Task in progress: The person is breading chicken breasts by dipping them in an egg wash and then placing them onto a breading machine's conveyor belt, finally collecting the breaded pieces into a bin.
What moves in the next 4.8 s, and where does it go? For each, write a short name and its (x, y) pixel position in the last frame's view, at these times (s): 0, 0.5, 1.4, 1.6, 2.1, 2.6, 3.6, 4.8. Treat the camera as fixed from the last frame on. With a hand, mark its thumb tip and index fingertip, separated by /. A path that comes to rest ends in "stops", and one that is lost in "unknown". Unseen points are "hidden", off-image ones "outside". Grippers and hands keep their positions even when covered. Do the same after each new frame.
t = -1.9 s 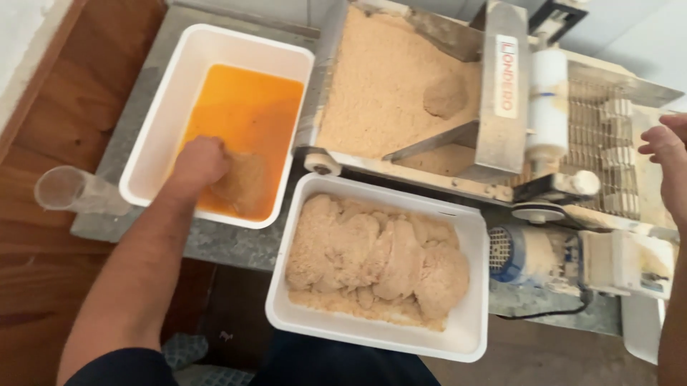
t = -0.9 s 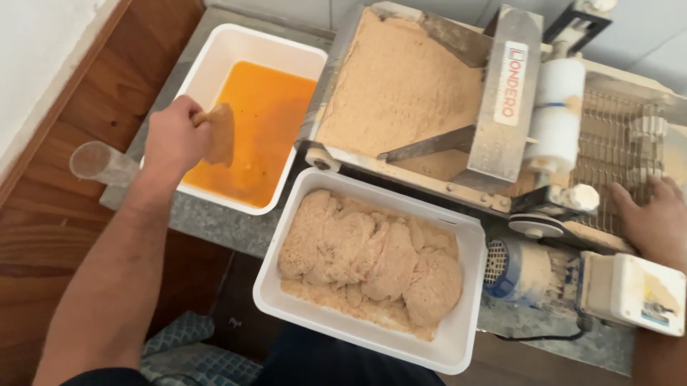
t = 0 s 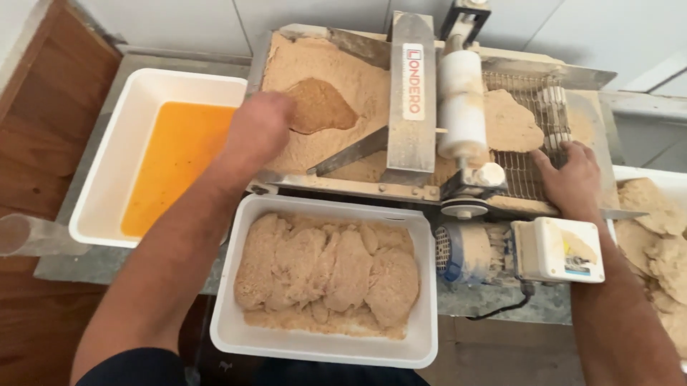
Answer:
breaded chicken cutlet: (510, 121) (523, 123) (509, 101) (542, 97) outside (660, 209) stops
breaded chicken cutlet: (317, 105) (346, 108) (346, 108) (346, 108) (346, 108) (346, 108) (525, 128) (440, 43)
left hand: (276, 121)/(286, 117) (305, 248)/(315, 233) (307, 300)/(316, 286) (307, 296)/(316, 281) (302, 297)/(313, 284) (291, 317)/(301, 298) (303, 307)/(311, 293) (238, 298)/(249, 283)
right hand: (535, 151)/(563, 145) (555, 127)/(567, 134) (520, 71)/(535, 67) (574, 74)/(594, 70) outside outside (560, 136)/(567, 143) outside

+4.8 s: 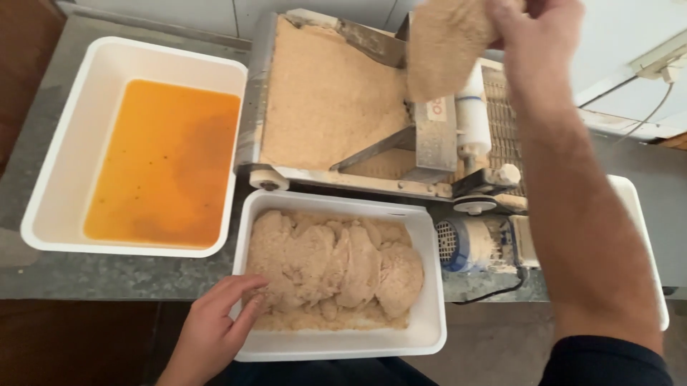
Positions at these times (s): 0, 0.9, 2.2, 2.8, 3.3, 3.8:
breaded chicken cutlet: (445, 45) (494, 129) stops
small chicken piece: hidden (331, 259) (201, 219) (181, 188) (180, 182) (162, 183)
left hand: (259, 301)/(266, 283) (327, 249)/(353, 238) (208, 219)/(208, 207) (163, 188)/(156, 182) (196, 208)/(170, 159) (154, 177)/(145, 175)
right hand: (492, 1)/outside (442, 81)/(451, 69) unknown

